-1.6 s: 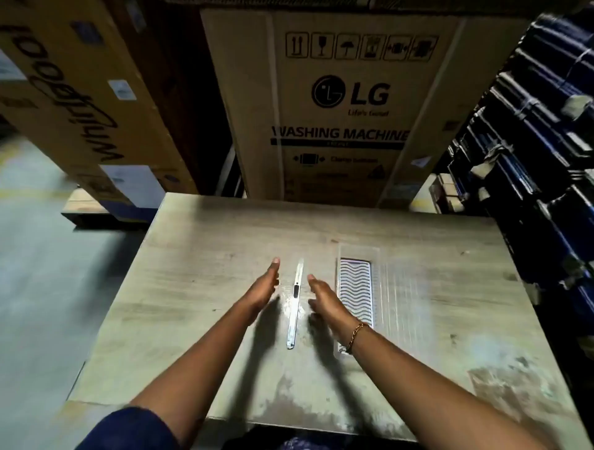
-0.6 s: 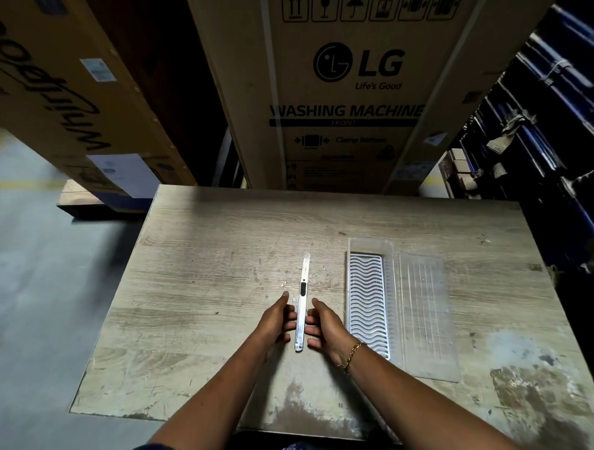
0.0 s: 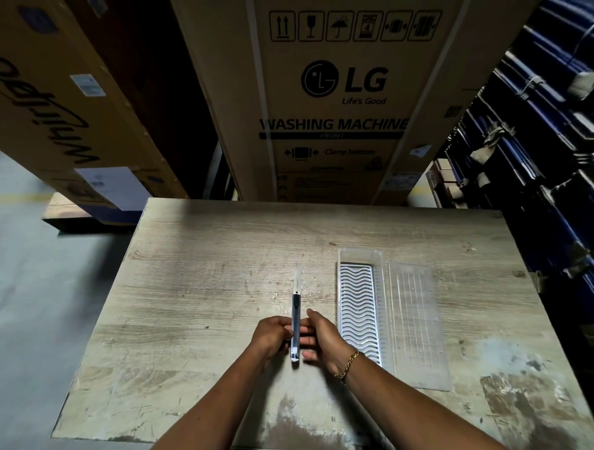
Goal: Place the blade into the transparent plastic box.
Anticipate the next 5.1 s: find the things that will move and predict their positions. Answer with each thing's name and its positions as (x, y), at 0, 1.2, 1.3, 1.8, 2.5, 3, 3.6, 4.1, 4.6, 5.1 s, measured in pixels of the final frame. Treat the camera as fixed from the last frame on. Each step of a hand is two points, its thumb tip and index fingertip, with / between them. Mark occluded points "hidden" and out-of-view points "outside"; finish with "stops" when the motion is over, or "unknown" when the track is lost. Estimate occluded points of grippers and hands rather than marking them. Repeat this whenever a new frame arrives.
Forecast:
silver utility knife: (296, 323) (311, 295) (312, 295) (313, 289) (311, 279) (316, 281) (348, 286) (373, 293) (368, 310) (366, 315)
left hand: (289, 337)/(298, 330) (305, 314)/(312, 298) (306, 313)/(313, 298) (308, 303)/(315, 288) (308, 292)/(311, 276) (315, 294)/(318, 277) (345, 299)/(350, 284) (371, 296)/(379, 284) (357, 287)/(376, 306) (359, 288)/(379, 311)
right hand: (308, 313)/(293, 327) (312, 269)/(313, 265) (313, 270)/(314, 266) (314, 276)/(313, 271) (313, 288)/(309, 282) (321, 297)/(313, 284) (364, 282)/(349, 276) (390, 286)/(373, 282) (380, 300)/(367, 301) (373, 299)/(363, 308)

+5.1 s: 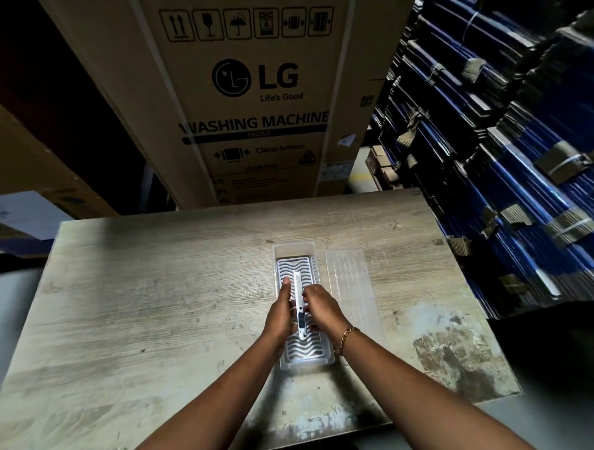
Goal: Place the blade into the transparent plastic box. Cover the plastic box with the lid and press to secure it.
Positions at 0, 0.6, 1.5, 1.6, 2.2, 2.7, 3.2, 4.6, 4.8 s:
translucent plastic lid: (354, 295) (354, 295) (354, 295) (354, 295) (354, 295) (354, 295) (361, 304) (303, 289) (303, 297)
left hand: (290, 281)/(311, 299) (295, 276)/(318, 301) (291, 278)/(314, 298) (288, 277)/(311, 297) (318, 252)/(325, 261) (355, 266)/(363, 278) (347, 268)/(359, 289) (280, 303)/(281, 282) (278, 311)/(278, 288)
right hand: (305, 289)/(298, 299) (294, 287)/(294, 299) (292, 287)/(294, 296) (294, 288)/(293, 296) (329, 258)/(324, 257) (379, 278)/(374, 277) (373, 299)/(378, 304) (326, 292)/(318, 283) (327, 298)/(320, 289)

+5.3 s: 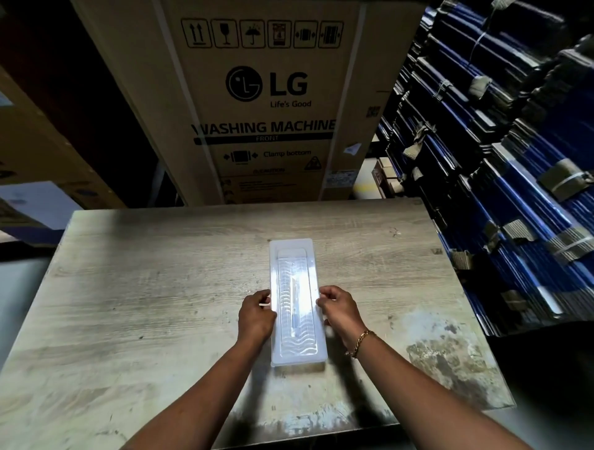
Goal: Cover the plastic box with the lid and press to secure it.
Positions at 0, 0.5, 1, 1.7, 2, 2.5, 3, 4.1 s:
left hand: (271, 315)/(275, 294) (291, 313)/(274, 286) (291, 325)/(278, 298) (290, 291)/(278, 266) (291, 291)/(280, 264) (291, 281)/(279, 255) (291, 264)/(282, 241) (289, 273)/(278, 245)
right hand: (319, 303)/(314, 296) (302, 315)/(312, 285) (303, 324)/(313, 294) (302, 289)/(313, 262) (302, 289)/(312, 261) (302, 280)/(312, 254) (300, 262)/(309, 239) (307, 270)/(319, 241)

